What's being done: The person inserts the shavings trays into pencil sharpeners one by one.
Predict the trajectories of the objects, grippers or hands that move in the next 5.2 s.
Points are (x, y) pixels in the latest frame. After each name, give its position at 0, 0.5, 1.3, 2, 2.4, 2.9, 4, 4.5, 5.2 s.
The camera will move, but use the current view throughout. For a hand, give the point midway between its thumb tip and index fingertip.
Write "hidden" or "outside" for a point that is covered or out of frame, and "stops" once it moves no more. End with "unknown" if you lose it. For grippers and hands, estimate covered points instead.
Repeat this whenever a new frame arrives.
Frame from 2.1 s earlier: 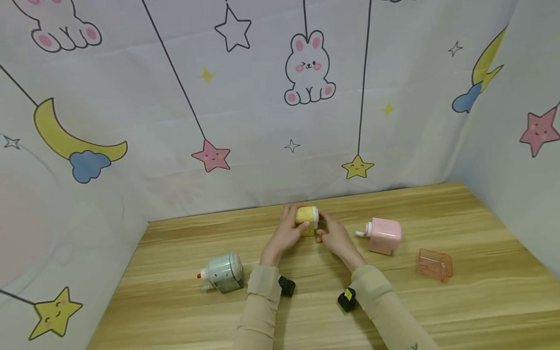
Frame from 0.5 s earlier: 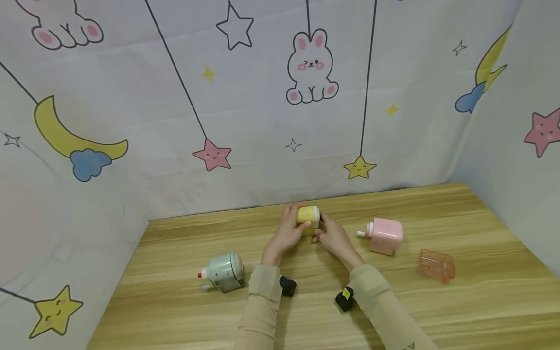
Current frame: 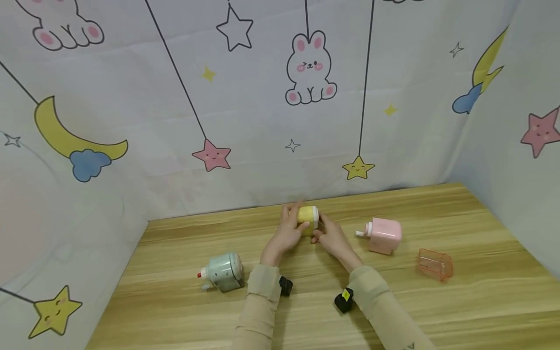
left hand: (301, 209) (300, 210) (301, 212) (315, 210) (326, 215) (340, 217) (364, 227) (369, 229) (376, 229)
right hand: (309, 220) (309, 221) (315, 226) (320, 228) (329, 230) (345, 232) (397, 235) (414, 241) (419, 250)

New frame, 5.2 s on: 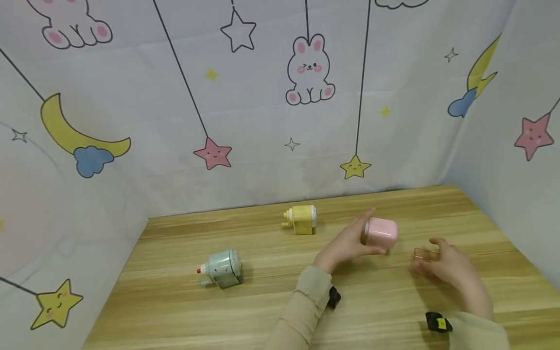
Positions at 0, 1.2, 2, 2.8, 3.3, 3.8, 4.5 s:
translucent pink shavings tray: (425, 261) (422, 259) (408, 253) stops
right hand: (415, 248) (416, 260) (398, 252) (392, 249) (389, 248) (390, 248) (394, 251)

